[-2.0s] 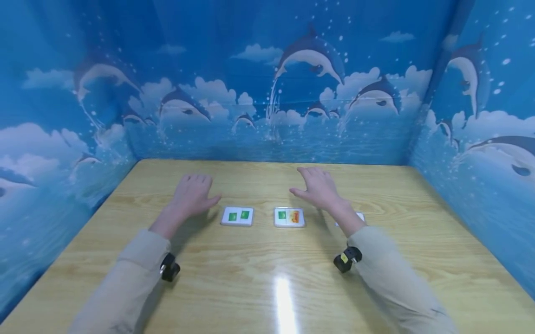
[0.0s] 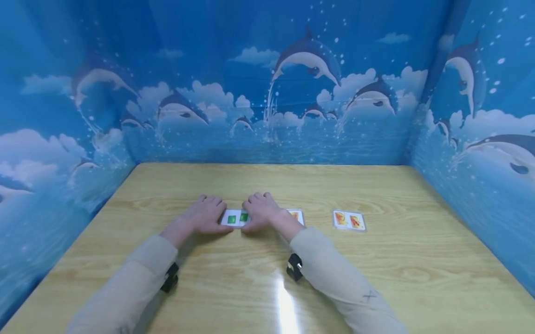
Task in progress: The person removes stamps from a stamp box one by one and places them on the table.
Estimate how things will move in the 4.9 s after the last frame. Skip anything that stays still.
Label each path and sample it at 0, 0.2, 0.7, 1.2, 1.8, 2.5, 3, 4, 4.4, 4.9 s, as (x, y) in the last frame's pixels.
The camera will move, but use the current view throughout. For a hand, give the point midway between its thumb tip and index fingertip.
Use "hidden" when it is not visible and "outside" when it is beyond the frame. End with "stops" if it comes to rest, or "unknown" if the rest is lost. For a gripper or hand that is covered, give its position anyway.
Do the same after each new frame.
clear plastic box lid: (237, 218) (236, 218) (236, 218) (236, 218) (236, 217) (239, 214) (241, 212) (243, 236) (243, 240) (243, 244)
right hand: (242, 218) (242, 219) (241, 220) (240, 219) (240, 219) (245, 214) (250, 213) (251, 232) (250, 237) (250, 243)

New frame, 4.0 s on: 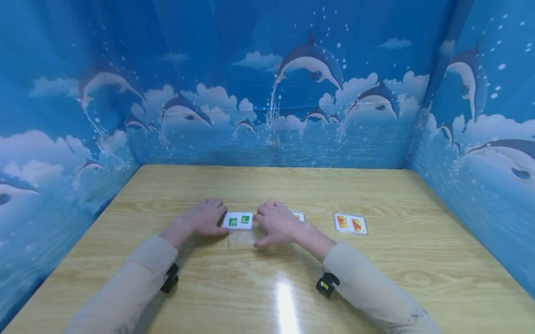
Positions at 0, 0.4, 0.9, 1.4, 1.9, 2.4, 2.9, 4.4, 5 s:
clear plastic box lid: (245, 238) (244, 241) (245, 245) stops
right hand: (252, 234) (251, 239) (251, 244) (250, 246) (250, 249) (251, 251) (250, 249) (253, 217) (253, 206)

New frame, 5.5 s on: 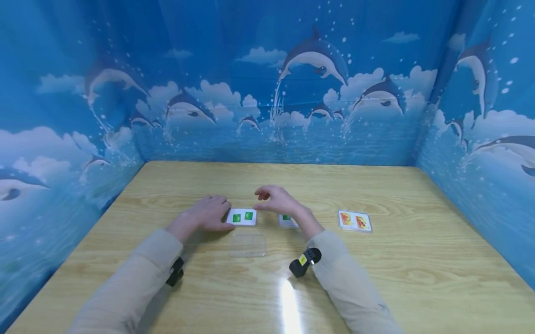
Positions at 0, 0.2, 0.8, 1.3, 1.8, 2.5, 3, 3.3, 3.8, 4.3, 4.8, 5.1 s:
green stamp: (248, 216) (248, 216) (248, 216) (248, 216) (248, 217) (249, 214) (250, 212) (251, 211) (250, 209) (250, 205) stops
right hand: (253, 200) (251, 201) (248, 205) (248, 210) (247, 213) (248, 214) (248, 212) (250, 211) (253, 208) (254, 203) stops

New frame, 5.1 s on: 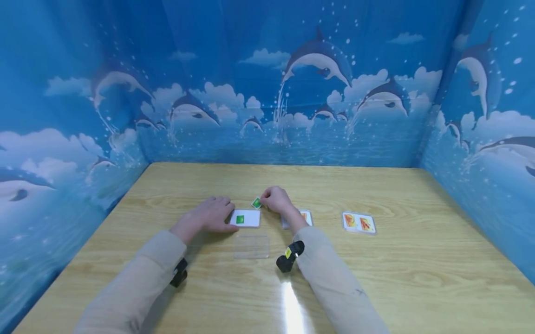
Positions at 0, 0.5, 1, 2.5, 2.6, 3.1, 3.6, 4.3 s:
right hand: (260, 201) (260, 202) (260, 202) (241, 205) (241, 207) (240, 215) stops

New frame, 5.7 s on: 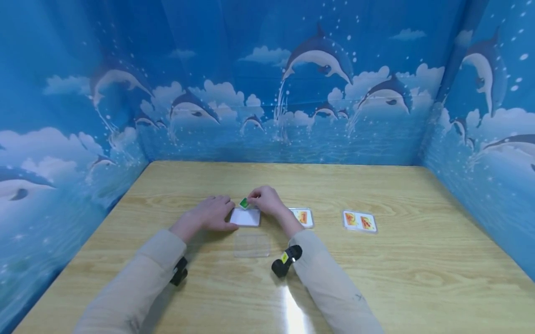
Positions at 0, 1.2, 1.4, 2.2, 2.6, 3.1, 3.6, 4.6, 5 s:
left hand: (235, 218) (235, 219) (234, 219) (235, 219) (235, 218) (231, 206) (227, 198) (244, 238) (244, 247)
right hand: (246, 201) (246, 196) (246, 198) (246, 197) (246, 192) (251, 189) (254, 200) (261, 240) (260, 243)

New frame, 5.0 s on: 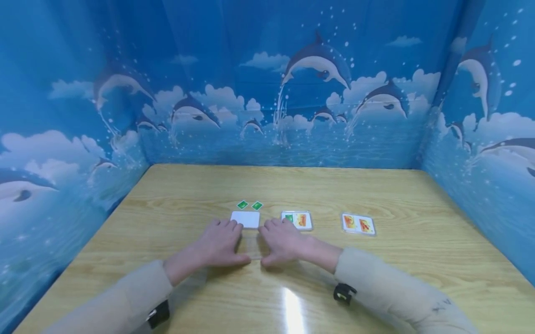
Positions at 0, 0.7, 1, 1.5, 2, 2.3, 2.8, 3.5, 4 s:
clear plastic box lid: (252, 249) (252, 248) (251, 240) (249, 225) (246, 218) stops
left hand: (243, 248) (245, 249) (246, 243) (243, 228) (241, 220) stops
right hand: (260, 245) (263, 250) (260, 241) (258, 227) (257, 219) (256, 217) stops

